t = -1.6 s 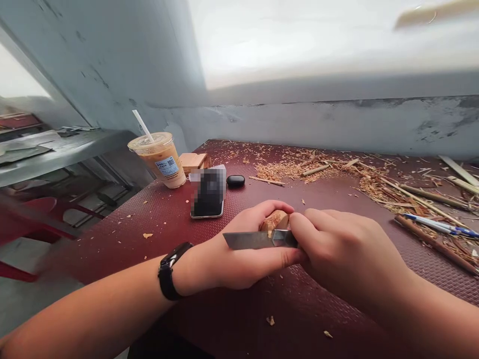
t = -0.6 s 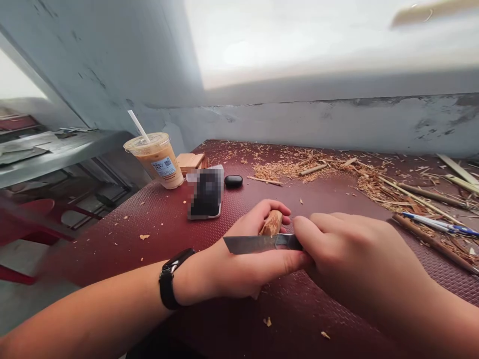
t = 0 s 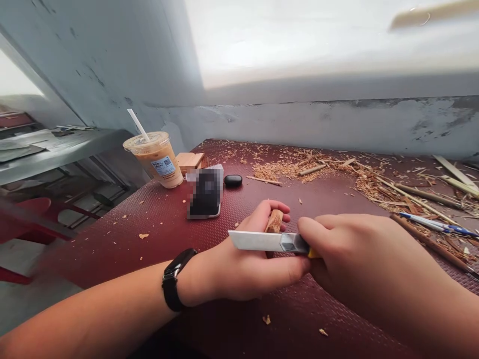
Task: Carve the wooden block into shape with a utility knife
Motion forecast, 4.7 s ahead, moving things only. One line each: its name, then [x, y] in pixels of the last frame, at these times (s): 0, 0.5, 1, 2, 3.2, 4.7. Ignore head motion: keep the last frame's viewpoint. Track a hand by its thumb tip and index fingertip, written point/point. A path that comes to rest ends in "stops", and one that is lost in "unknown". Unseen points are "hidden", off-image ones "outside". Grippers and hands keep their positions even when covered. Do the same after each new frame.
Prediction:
utility knife with a yellow and black handle: [286, 242] [287, 247] [294, 239] [293, 233] [291, 243] [299, 265]
small brown wooden block: [273, 225] [274, 232] [273, 221] [270, 241] [277, 227] [281, 246]
left hand: [312, 266]/[293, 219] [320, 261]/[296, 223] [323, 264]/[294, 220] [327, 249]/[290, 220] [317, 262]/[295, 224] [324, 289]/[294, 238]
right hand: [326, 246]/[321, 256] [332, 245]/[325, 254] [335, 251]/[332, 263] [340, 247]/[331, 261] [317, 248]/[325, 259] [337, 253]/[341, 271]

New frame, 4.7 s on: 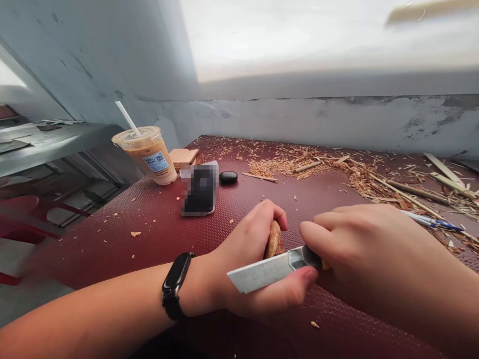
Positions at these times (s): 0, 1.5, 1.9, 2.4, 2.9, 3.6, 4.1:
utility knife with a yellow and black handle: [292, 260] [285, 268] [285, 252] [285, 266] [284, 260] [284, 259] [289, 262]
left hand: [315, 283]/[287, 234] [318, 294]/[280, 235] [313, 272]/[277, 239] [319, 292]/[282, 231] [311, 277]/[278, 235] [311, 279]/[278, 234] [322, 292]/[282, 232]
right hand: [329, 248]/[333, 265] [318, 244]/[326, 270] [315, 239]/[327, 266] [324, 244]/[331, 271] [320, 242]/[325, 268] [323, 248]/[326, 270] [328, 249]/[328, 267]

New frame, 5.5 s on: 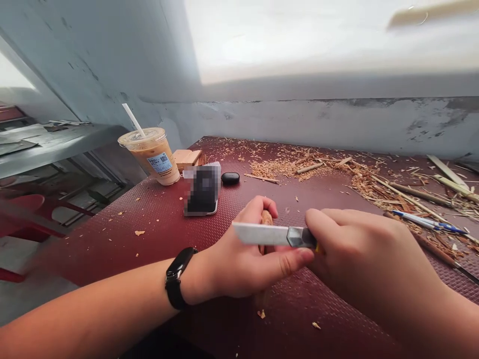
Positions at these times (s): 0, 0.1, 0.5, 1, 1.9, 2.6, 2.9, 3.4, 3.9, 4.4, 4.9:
utility knife with a yellow and black handle: [292, 236] [287, 251] [287, 248] [296, 227] [287, 233] [287, 245] [285, 247] [283, 249] [278, 265] [280, 266] [276, 261]
small brown wooden block: [266, 247] [270, 234] [269, 233] [259, 235] [267, 220] [263, 230] [261, 233] [264, 232] [265, 245] [264, 248] [260, 244]
left hand: [314, 261]/[278, 227] [321, 277]/[279, 227] [314, 263]/[278, 227] [302, 246]/[274, 215] [294, 250]/[266, 221] [299, 268]/[265, 226] [297, 266]/[264, 229] [306, 275]/[273, 225] [300, 286]/[277, 237] [309, 291]/[276, 238] [301, 284]/[270, 235]
right hand: [319, 236]/[327, 254] [326, 242]/[329, 259] [323, 242]/[323, 261] [303, 231]/[325, 247] [290, 236]/[311, 246] [283, 247]/[314, 252] [284, 244]/[316, 255] [290, 241]/[315, 259] [297, 246]/[312, 266] [301, 241]/[319, 265] [300, 242]/[311, 267]

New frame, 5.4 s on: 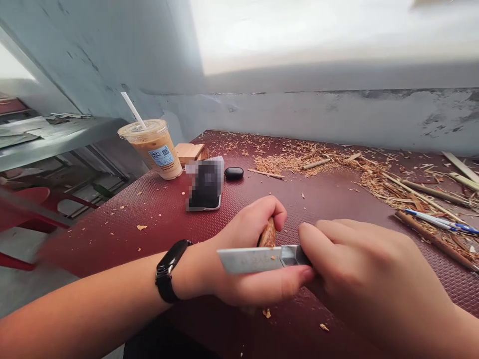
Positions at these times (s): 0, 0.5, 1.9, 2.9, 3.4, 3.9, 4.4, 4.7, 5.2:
utility knife with a yellow and black handle: [286, 256] [282, 266] [283, 268] [283, 274] [290, 265] [292, 246] [292, 247] [291, 239] [290, 227]
small brown wooden block: [267, 238] [268, 248] [270, 248] [269, 254] [274, 246] [270, 234] [272, 230] [271, 226] [265, 234]
left hand: [309, 288]/[281, 234] [303, 293]/[281, 237] [321, 301]/[284, 239] [318, 298]/[284, 249] [320, 292]/[287, 235] [314, 265]/[281, 230] [310, 263]/[279, 223] [307, 253]/[279, 221] [302, 241]/[273, 218]
right hand: [316, 247]/[322, 269] [314, 248]/[313, 269] [305, 245]/[322, 273] [304, 249]/[320, 272] [318, 242]/[337, 273] [319, 235]/[333, 257] [312, 238]/[330, 256] [315, 232]/[326, 252] [312, 230]/[325, 248]

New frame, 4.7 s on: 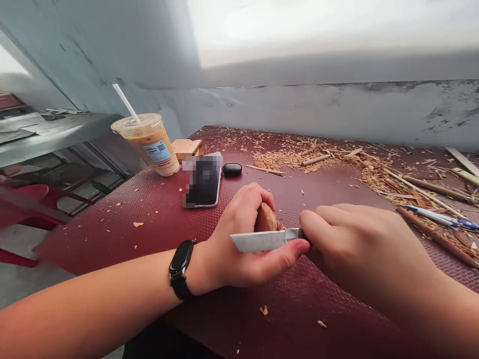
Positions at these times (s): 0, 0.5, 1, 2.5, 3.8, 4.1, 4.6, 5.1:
utility knife with a yellow and black handle: [289, 235] [288, 223] [286, 232] [286, 241] [285, 255] [283, 247] [289, 236] [285, 249]
small brown wooden block: [268, 222] [262, 231] [267, 220] [264, 224] [271, 235] [269, 233] [264, 218] [272, 233]
left hand: [304, 250]/[277, 217] [299, 238]/[271, 215] [302, 247]/[279, 218] [310, 270]/[275, 219] [325, 290]/[287, 229] [312, 278]/[282, 228] [322, 269]/[275, 227] [324, 277]/[289, 224]
right hand: [314, 228]/[325, 249] [311, 227]/[324, 245] [308, 228]/[323, 246] [322, 240]/[329, 265] [311, 249]/[324, 263] [317, 243]/[324, 262] [328, 249]/[326, 264] [316, 246]/[324, 261]

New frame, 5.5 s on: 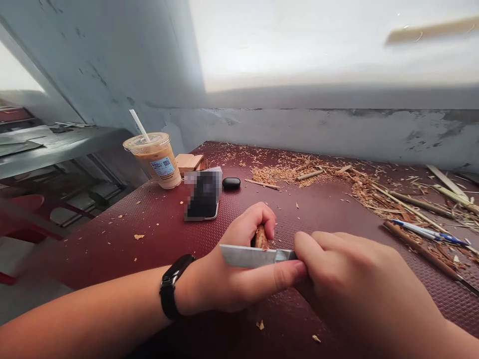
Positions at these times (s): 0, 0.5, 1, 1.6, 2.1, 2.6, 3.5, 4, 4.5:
utility knife with a yellow and black handle: [279, 256] [279, 266] [280, 250] [281, 267] [281, 252] [282, 264] [279, 275] [282, 266] [285, 274]
small brown wooden block: [260, 240] [266, 246] [261, 236] [264, 250] [260, 238] [264, 248] [264, 257] [265, 250] [269, 257]
left hand: [305, 278]/[272, 242] [310, 295]/[278, 237] [311, 279]/[274, 242] [306, 290]/[276, 240] [307, 277]/[272, 239] [310, 293]/[276, 239] [309, 304]/[276, 250] [305, 298]/[274, 249] [314, 312]/[282, 256]
right hand: [321, 262]/[313, 275] [310, 264]/[316, 275] [316, 255]/[318, 272] [308, 264]/[318, 277] [316, 250]/[320, 271] [310, 255]/[315, 271] [313, 263]/[317, 285] [306, 258]/[317, 282] [314, 265]/[322, 284]

